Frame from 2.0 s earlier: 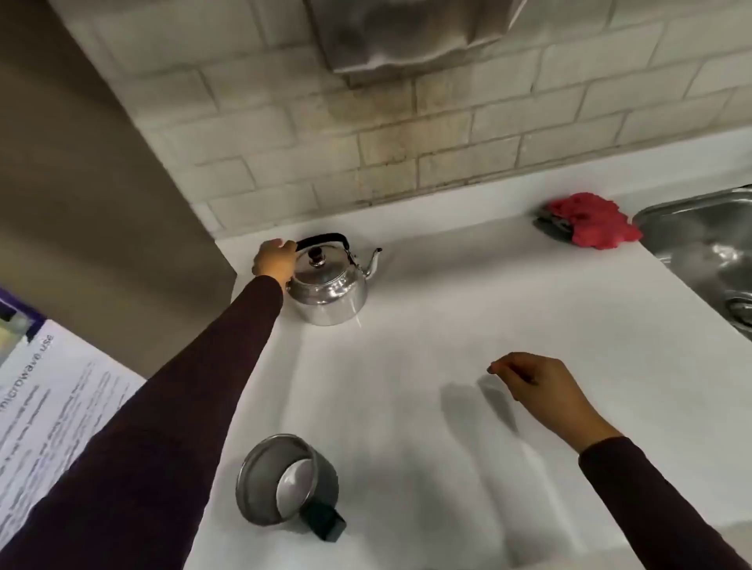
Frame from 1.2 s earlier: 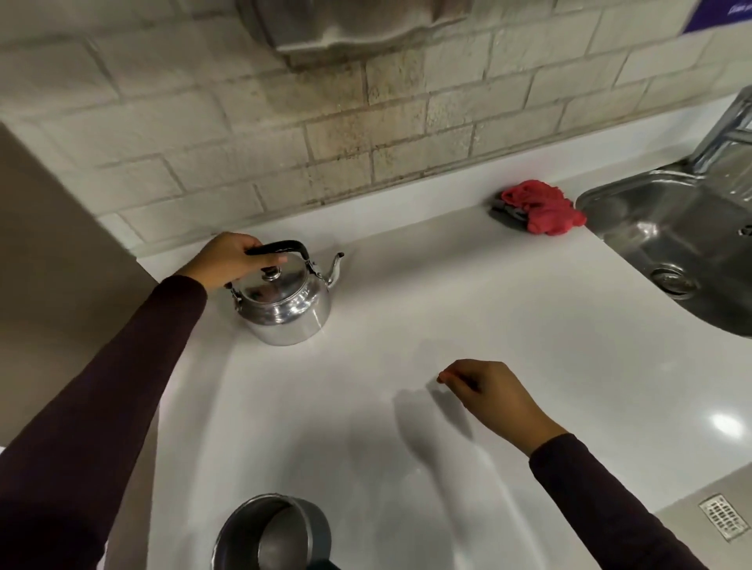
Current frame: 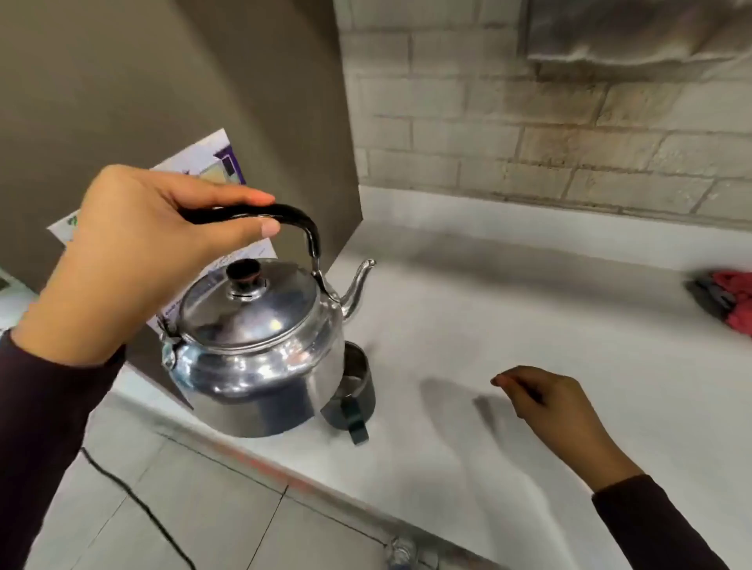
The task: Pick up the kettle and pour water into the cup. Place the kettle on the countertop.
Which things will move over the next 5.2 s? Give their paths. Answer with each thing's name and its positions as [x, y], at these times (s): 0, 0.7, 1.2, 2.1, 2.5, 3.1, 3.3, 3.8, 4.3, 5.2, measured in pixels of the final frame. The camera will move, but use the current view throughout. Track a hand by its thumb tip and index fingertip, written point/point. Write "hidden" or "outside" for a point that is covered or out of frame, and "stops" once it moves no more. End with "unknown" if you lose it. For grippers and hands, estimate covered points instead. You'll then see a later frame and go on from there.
silver kettle with black handle: [256, 347] [201, 475] [184, 467] [123, 507] [111, 524] [115, 514] [105, 524] [102, 522] [120, 504] [331, 271]
left hand: [287, 223]/[284, 190] [249, 366]/[251, 345] [238, 373]/[245, 338] [186, 398]/[197, 360] [172, 396]/[188, 373] [156, 410]/[161, 372] [180, 390]/[185, 355] [191, 398]/[197, 360] [203, 382]/[196, 354] [347, 195]/[342, 161]
right hand: [500, 379]/[492, 393] [474, 396]/[467, 408] [473, 393]/[465, 405] [464, 387]/[457, 397] [457, 387]/[452, 398] [461, 388]/[454, 399] [461, 389]/[456, 400] [460, 390]/[454, 401] [462, 387]/[455, 397] [502, 364]/[491, 371]

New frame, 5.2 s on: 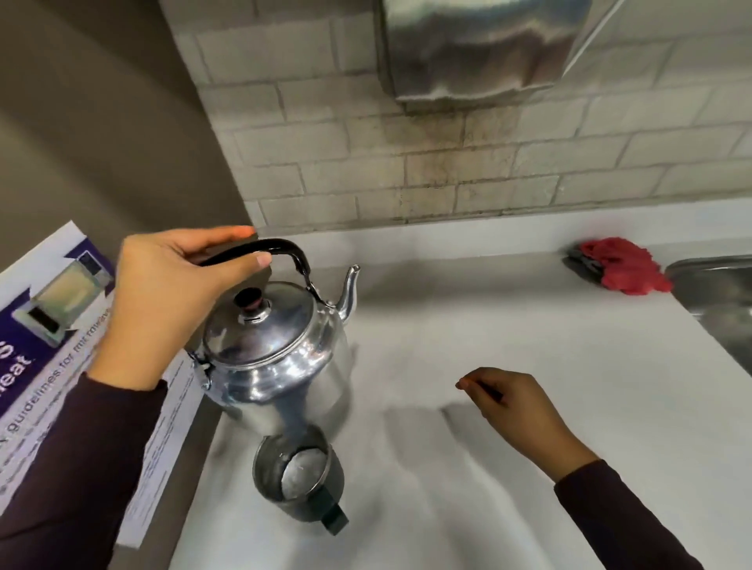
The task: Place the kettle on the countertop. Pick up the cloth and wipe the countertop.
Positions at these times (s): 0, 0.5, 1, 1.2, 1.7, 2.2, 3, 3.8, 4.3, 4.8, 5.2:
silver kettle with black handle: [276, 353] [363, 295] [388, 269] stops
red cloth: [624, 266] [624, 266] [624, 266] [624, 266] [624, 266] [624, 266] [624, 266] [624, 266] [624, 266] [702, 254] [728, 252]
left hand: [271, 257]/[257, 222] [381, 228]/[340, 244] [413, 225]/[375, 233] [409, 227]/[373, 234] [377, 217]/[379, 216] [360, 255]/[355, 238] [398, 286]/[415, 283] [591, 354]/[622, 351] [626, 356]/[655, 352] [621, 361]/[652, 356] [613, 365]/[643, 359]
right hand: [465, 382]/[457, 393] [477, 363]/[471, 373] [482, 351]/[476, 360] [481, 353]/[475, 364] [484, 361]/[477, 370] [479, 363]/[474, 373] [478, 362]/[474, 371] [650, 341]/[657, 342] [641, 264]/[645, 269] [652, 259]/[649, 256] [671, 237]/[666, 239]

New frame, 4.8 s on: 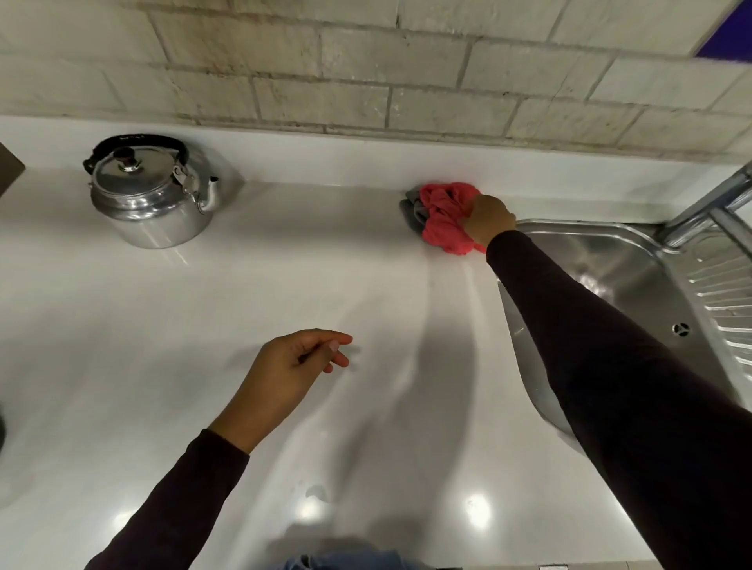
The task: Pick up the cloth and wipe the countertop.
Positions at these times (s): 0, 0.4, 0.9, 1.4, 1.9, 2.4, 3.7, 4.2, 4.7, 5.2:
dark green steel mug: [2, 433] [2, 433] [2, 433] [2, 433] [2, 433] [2, 433] outside outside outside outside
red cloth: [450, 217] [450, 217] [401, 262] [133, 355] [151, 364] [129, 357] [26, 446] [95, 345] [18, 372] [37, 386]
left hand: [332, 340]/[354, 339] [314, 345]/[336, 343] [244, 334]/[267, 330] outside outside outside outside outside outside outside
right hand: [465, 212]/[469, 207] [477, 188]/[476, 189] [441, 114]/[442, 115] [152, 286]/[144, 271] [106, 369]/[126, 333] [98, 373]/[92, 335] outside [59, 345]/[65, 337] outside [16, 364]/[11, 359]

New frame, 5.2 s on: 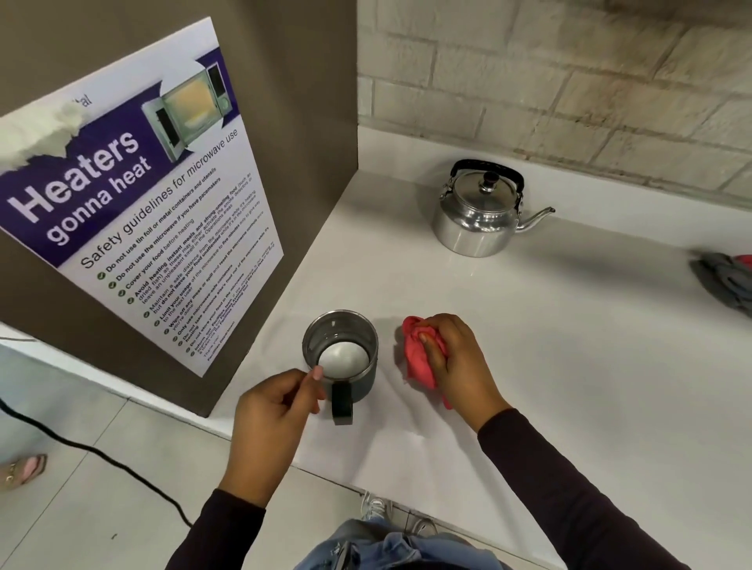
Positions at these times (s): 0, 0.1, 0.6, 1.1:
red cloth: [423, 355] [424, 358] [537, 372] outside
left hand: [318, 366]/[329, 392] [315, 361]/[325, 389] [493, 331]/[488, 369] [694, 330]/[685, 363]
right hand: [424, 334]/[415, 330] [425, 339]/[415, 334] [543, 354]/[532, 347] outside

